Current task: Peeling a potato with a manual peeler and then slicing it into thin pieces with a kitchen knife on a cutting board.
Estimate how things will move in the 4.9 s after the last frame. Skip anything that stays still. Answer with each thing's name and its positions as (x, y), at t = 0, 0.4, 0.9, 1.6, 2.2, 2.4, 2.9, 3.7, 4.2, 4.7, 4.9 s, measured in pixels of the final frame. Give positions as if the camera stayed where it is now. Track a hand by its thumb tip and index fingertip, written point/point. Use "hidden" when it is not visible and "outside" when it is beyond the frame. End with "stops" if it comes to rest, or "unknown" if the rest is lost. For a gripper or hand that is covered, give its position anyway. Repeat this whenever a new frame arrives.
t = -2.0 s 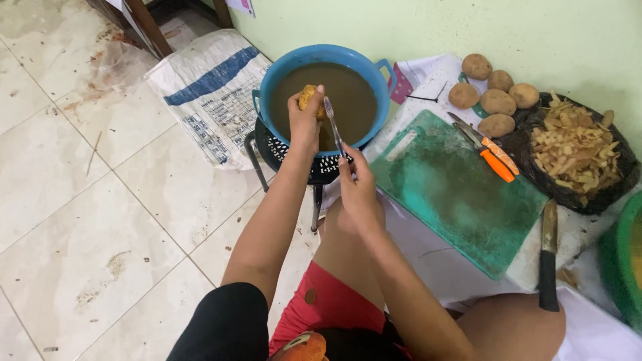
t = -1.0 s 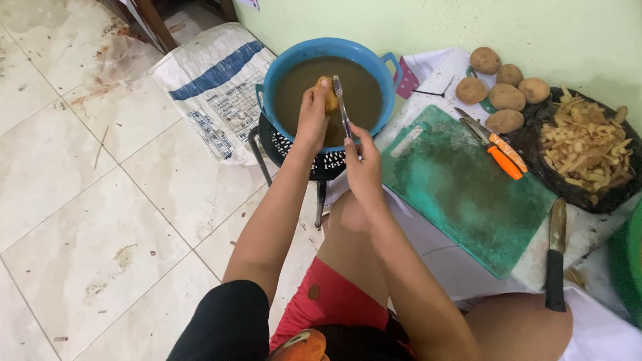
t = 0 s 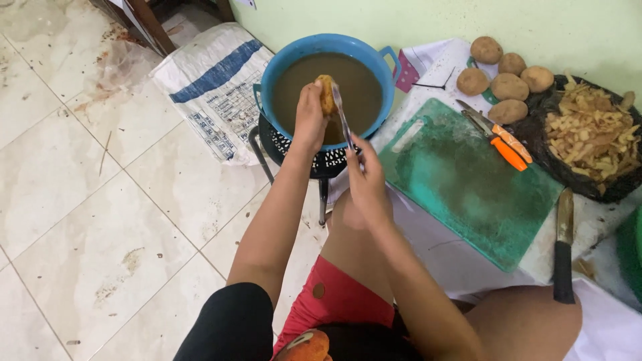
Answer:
potato: (326, 93) (341, 94) (347, 101) (324, 93) (316, 94) (316, 95) (319, 96) (346, 86) (514, 158) (511, 191) (505, 184)
purple toothbrush: (344, 125) (359, 121) (361, 123) (352, 122) (374, 131) (398, 129) (399, 126) (416, 131) stops
left hand: (319, 82)/(325, 81) (347, 111)/(341, 80) (354, 116)/(352, 83) (333, 86)/(309, 87) (328, 88)/(298, 86) (328, 87)/(299, 85) (329, 90)/(302, 86) (360, 93)/(341, 72) (522, 157)/(516, 141) (521, 206)/(520, 174) (517, 195)/(512, 167)
right hand: (350, 148)/(350, 131) (360, 147)/(361, 132) (363, 151)/(364, 137) (350, 148)/(351, 136) (384, 144)/(380, 135) (410, 140)/(401, 133) (414, 141)/(406, 130) (573, 232)/(585, 219) (580, 218)/(592, 204) (522, 158)/(527, 146) (512, 165)/(514, 147)

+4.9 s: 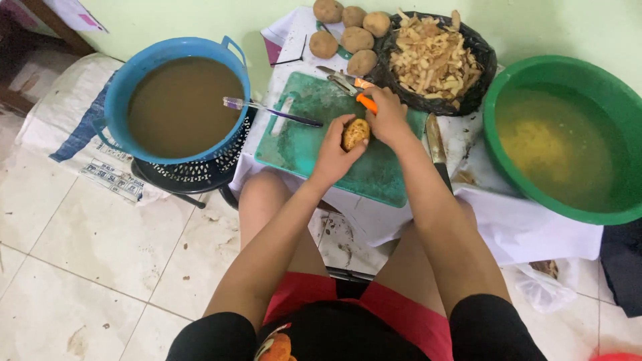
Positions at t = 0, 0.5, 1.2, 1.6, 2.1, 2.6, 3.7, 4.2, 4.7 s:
orange-handled peeler: (359, 96) (399, 133) (400, 150) (384, 151) (370, 160) (364, 158) (372, 154) (376, 153) (398, 134)
left hand: (366, 140)/(355, 116) (344, 125)/(347, 110) (356, 132)/(360, 117) (346, 125)/(356, 118) (335, 122)/(348, 116) (331, 123)/(346, 118) (337, 124)/(348, 119) (339, 128)/(349, 123) (344, 128)/(355, 119)
right hand: (369, 113)/(364, 96) (404, 158)/(396, 145) (400, 155)/(388, 157) (384, 166)/(383, 156) (363, 175)/(366, 162) (361, 170)/(363, 155) (369, 167)/(372, 154) (374, 168)/(377, 157) (396, 149)/(398, 138)

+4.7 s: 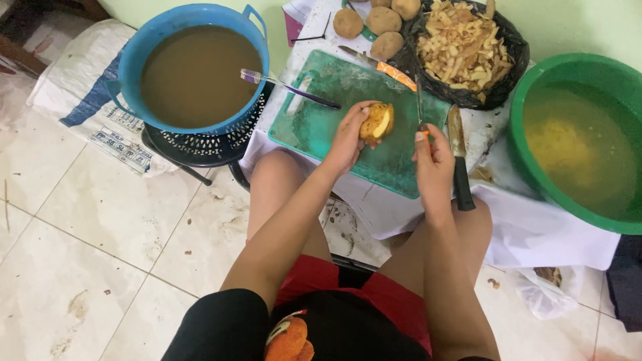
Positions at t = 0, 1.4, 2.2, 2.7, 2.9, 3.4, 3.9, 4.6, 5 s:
potato: (377, 121) (365, 114) (376, 128) (373, 124) (382, 130) (385, 134) (379, 116) (360, 109) (364, 111)
orange-handled peeler: (420, 123) (383, 140) (398, 131) (396, 135) (402, 128) (403, 123) (421, 117) (386, 138) (388, 138)
left hand: (368, 110)/(380, 103) (357, 100)/(367, 104) (370, 112)/(375, 117) (367, 110)/(372, 111) (374, 117)/(381, 115) (380, 123)/(388, 118) (369, 107)/(375, 97) (352, 98)/(366, 110) (355, 96)/(370, 107)
right hand: (421, 136)/(423, 126) (380, 146)/(389, 157) (394, 137)/(398, 152) (395, 139)/(397, 158) (401, 136)/(401, 153) (407, 134)/(403, 154) (423, 127)/(413, 148) (380, 144)/(390, 158) (383, 143)/(390, 157)

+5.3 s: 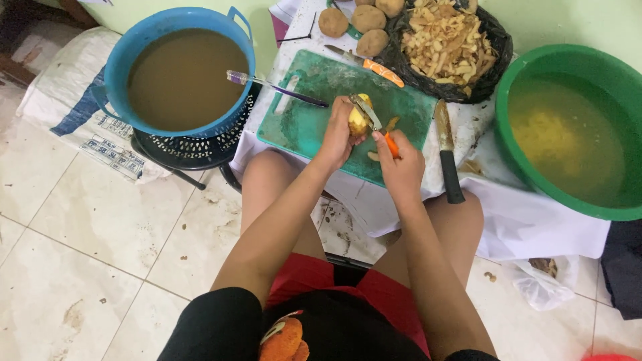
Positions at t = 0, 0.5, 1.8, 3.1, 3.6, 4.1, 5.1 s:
potato: (359, 115) (364, 121) (363, 114) (366, 116) (363, 117) (372, 125) (353, 110)
orange-handled peeler: (381, 129) (386, 129) (394, 119) (385, 130) (385, 131) (392, 123) (391, 125)
left hand: (352, 100)/(360, 107) (358, 103)/(363, 109) (353, 100)/(358, 102) (353, 101)/(364, 101) (349, 100)/(359, 98) (365, 107)/(376, 103) (354, 100)/(347, 103)
right hand: (378, 134)/(382, 150) (384, 133)/(387, 150) (394, 127)/(387, 142) (381, 135)/(388, 152) (382, 135)/(387, 154) (390, 130)/(391, 151) (385, 132)/(389, 146)

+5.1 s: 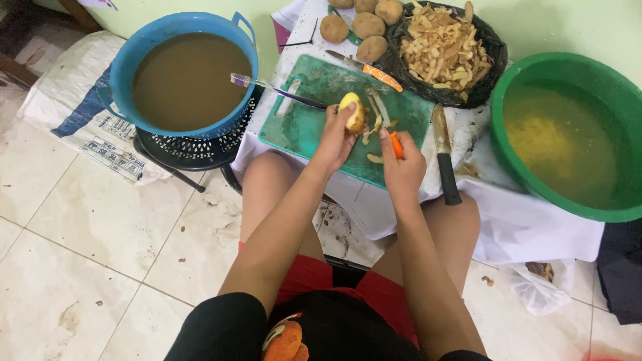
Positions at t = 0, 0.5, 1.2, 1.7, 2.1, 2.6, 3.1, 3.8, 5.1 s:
potato: (352, 112) (346, 109) (351, 111) (356, 110) (358, 114) (356, 113) (356, 116) (364, 117) (354, 113)
orange-handled peeler: (388, 126) (369, 135) (377, 132) (383, 131) (380, 133) (381, 132) (383, 132) (395, 124) (379, 134)
left hand: (353, 103)/(346, 106) (334, 94)/(358, 102) (345, 98)/(360, 106) (347, 100)/(359, 94) (346, 101)/(361, 98) (344, 97)/(357, 97) (347, 99)/(361, 96) (353, 100)/(367, 96) (339, 100)/(351, 101)
right hand: (383, 133)/(387, 147) (363, 142)/(376, 153) (369, 135)/(377, 154) (379, 134)/(384, 153) (372, 138)/(382, 154) (376, 137)/(383, 154) (379, 137)/(385, 154) (393, 129)/(391, 150) (374, 140)/(383, 155)

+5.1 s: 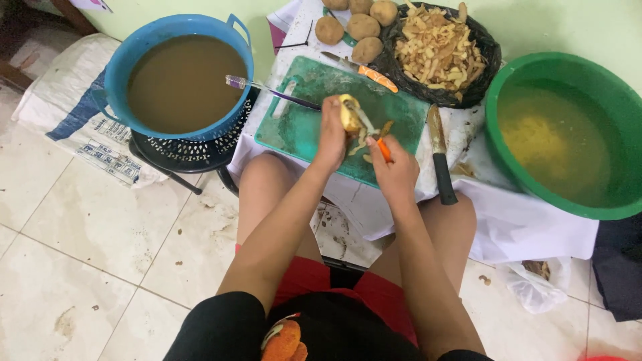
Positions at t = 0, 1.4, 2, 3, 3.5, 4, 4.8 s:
potato: (349, 113) (357, 114) (349, 113) (361, 120) (354, 112) (342, 108) (351, 115)
orange-handled peeler: (374, 134) (385, 130) (374, 134) (382, 126) (391, 130) (367, 136) (371, 135)
left hand: (334, 101)/(346, 102) (345, 103)/(357, 104) (337, 96)/(341, 105) (355, 106)/(360, 108) (347, 104)/(355, 92) (330, 94)/(349, 97) (341, 99)/(347, 110)
right hand: (369, 141)/(378, 155) (381, 134)/(383, 152) (369, 139)/(377, 155) (379, 133)/(384, 152) (385, 133)/(387, 153) (362, 145)/(373, 158) (366, 140)/(376, 157)

